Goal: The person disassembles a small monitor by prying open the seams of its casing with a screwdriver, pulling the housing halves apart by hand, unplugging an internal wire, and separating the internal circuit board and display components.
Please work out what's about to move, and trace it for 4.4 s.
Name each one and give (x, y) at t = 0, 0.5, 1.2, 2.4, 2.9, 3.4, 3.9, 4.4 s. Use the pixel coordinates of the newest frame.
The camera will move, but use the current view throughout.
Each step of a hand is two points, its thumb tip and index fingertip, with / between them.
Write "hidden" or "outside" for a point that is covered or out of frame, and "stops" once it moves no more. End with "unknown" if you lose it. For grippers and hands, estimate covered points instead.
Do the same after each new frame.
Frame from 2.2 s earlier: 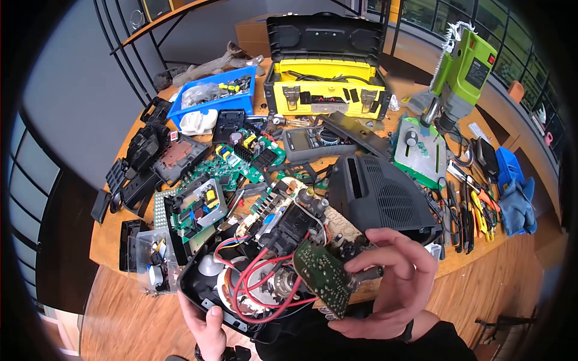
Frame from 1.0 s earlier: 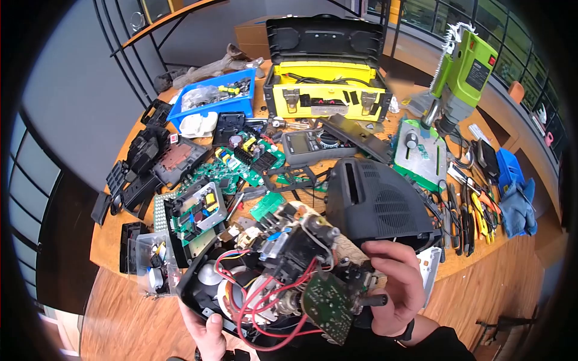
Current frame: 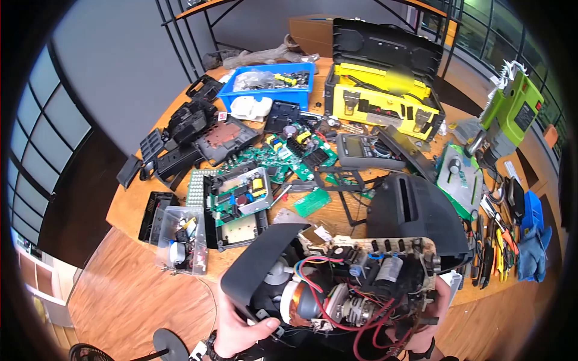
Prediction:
opened small CRT monitor with circuit boards: (330, 287) (329, 291) (326, 295) (322, 268) (317, 270) (311, 277) (300, 274) (328, 272)
left hand: (276, 319)/(239, 263) (269, 310)/(241, 268) (263, 310)/(237, 274) (263, 285)/(242, 247) (269, 284)/(243, 252) (272, 290)/(246, 257) (272, 296)/(245, 261) (264, 295)/(233, 250)
right hand: (386, 330)/(429, 273) (421, 317)/(436, 292) (433, 313)/(433, 299) (406, 286)/(439, 254) (406, 314)/(441, 271) (433, 318)/(449, 259) (351, 342)/(370, 318) (436, 299)/(448, 280)

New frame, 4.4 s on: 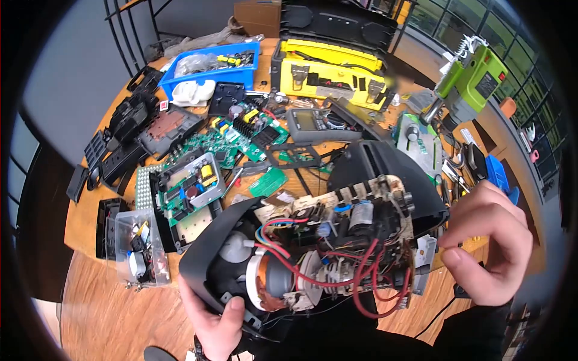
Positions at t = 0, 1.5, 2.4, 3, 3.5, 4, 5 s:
opened small CRT monitor with circuit boards: (303, 257) (303, 261) (298, 257) (297, 258) (293, 258) (297, 260) (315, 253)
left hand: (239, 298)/(192, 251) (255, 321)/(202, 279) (254, 323)/(206, 274) (256, 325)/(205, 277) (250, 322)/(208, 273) (244, 308)/(195, 266) (221, 291)/(192, 251)
right hand: (440, 267)/(448, 244) (413, 245)/(419, 211) (399, 239)/(401, 183) (396, 245)/(397, 182) (398, 245)/(399, 184) (458, 286)/(464, 259) (412, 254)/(387, 240)

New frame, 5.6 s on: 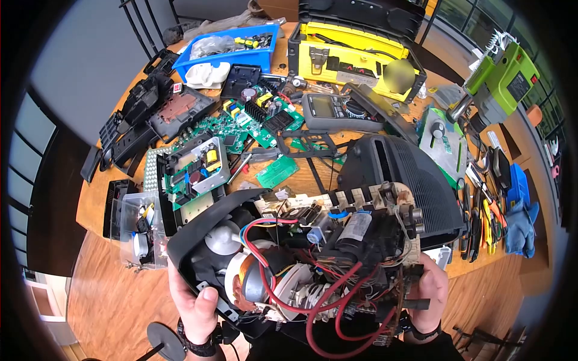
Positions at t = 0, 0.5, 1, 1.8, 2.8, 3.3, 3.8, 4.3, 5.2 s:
opened small CRT monitor with circuit boards: (298, 262) (296, 256) (298, 256) (293, 252) (292, 245) (287, 237) (296, 242) (302, 245) (300, 256)
left hand: (206, 290)/(185, 237) (198, 284)/(184, 237) (199, 277)/(177, 233) (225, 285)/(188, 241) (219, 260)/(198, 218) (217, 257)/(198, 216) (215, 258)/(200, 219) (213, 267)/(195, 227) (214, 279)/(191, 236)
right hand: (428, 277)/(395, 252) (421, 281)/(391, 253) (412, 281)/(390, 252) (413, 285)/(392, 276) (414, 283)/(413, 258) (421, 272)/(414, 250) (420, 280)/(401, 282) (415, 284)/(395, 291) (421, 298)/(388, 292)

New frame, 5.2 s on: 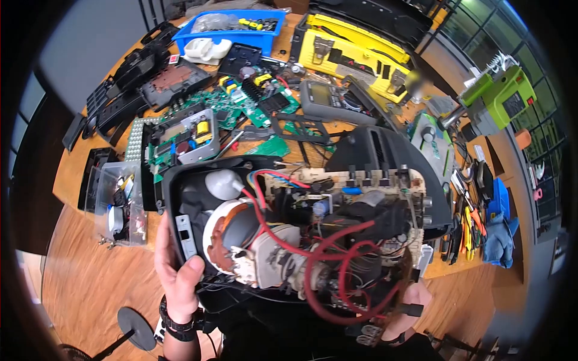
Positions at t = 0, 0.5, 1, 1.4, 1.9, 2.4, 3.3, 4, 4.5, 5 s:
opened small CRT monitor with circuit boards: (294, 236) (296, 239) (296, 239) (296, 243) (295, 242) (295, 241) (294, 243) (278, 249) (233, 258) (223, 261)
left hand: (195, 259)/(172, 210) (191, 259)/(171, 212) (193, 258)/(169, 214) (189, 258)/(167, 218) (190, 258)/(168, 217) (190, 258)/(167, 216) (184, 260)/(166, 217) (176, 252)/(168, 221) (145, 242)/(144, 207) (149, 248)/(145, 212)
right hand: (417, 286)/(380, 281) (415, 289)/(380, 286) (411, 291)/(377, 270) (410, 297)/(376, 265) (410, 299)/(377, 263) (415, 294)/(379, 273) (408, 303)/(378, 264) (398, 318)/(374, 272) outside/(334, 325) outside/(325, 342)

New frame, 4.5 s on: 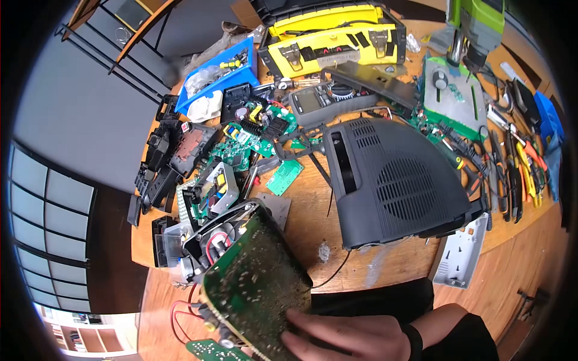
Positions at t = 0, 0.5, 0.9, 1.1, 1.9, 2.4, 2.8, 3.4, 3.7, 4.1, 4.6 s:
opened small CRT monitor with circuit boards: (248, 280) (243, 283) (240, 283) (238, 281) (237, 280) (238, 280) (239, 281) (240, 282) (240, 283) (242, 285) (247, 284)
left hand: (197, 279)/(194, 255) (201, 282)/(196, 258) (205, 284)/(199, 259) (204, 284)/(198, 260) (211, 284)/(202, 258) (214, 283)/(204, 258) (218, 283)/(207, 257) (222, 283)/(210, 256) (224, 282)/(211, 255) (227, 281)/(213, 253) (229, 281)/(213, 251)
right hand: outside/(292, 335) outside/(280, 347) outside/(275, 346) outside/(278, 340) (291, 345)/(277, 332) (291, 348)/(280, 339) (289, 352)/(281, 341) outside/(281, 344) outside/(283, 346) outside/(284, 347) outside/(304, 341)

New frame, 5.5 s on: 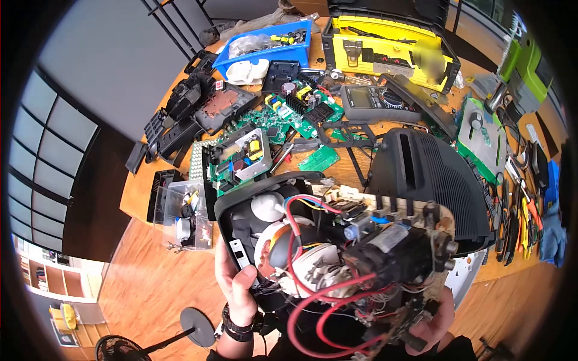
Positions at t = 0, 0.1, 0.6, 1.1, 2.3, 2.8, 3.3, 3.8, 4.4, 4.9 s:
opened small CRT monitor with circuit boards: (332, 257) (335, 255) (326, 253) (325, 256) (321, 257) (325, 254) (330, 254) (336, 256) (326, 252) (336, 251)
left hand: (250, 267)/(230, 230) (255, 270)/(230, 227) (261, 276)/(229, 232) (269, 288)/(229, 241) (259, 273)/(231, 229) (264, 276)/(233, 235) (263, 278)/(235, 236) unknown
right hand: (419, 338)/(418, 298) (430, 328)/(437, 276) (438, 334)/(473, 270) (411, 336)/(474, 268) (409, 342)/(464, 246) (418, 347)/(470, 260) (389, 359)/(470, 276) (401, 350)/(448, 310) outside/(444, 297) (451, 313)/(482, 277)

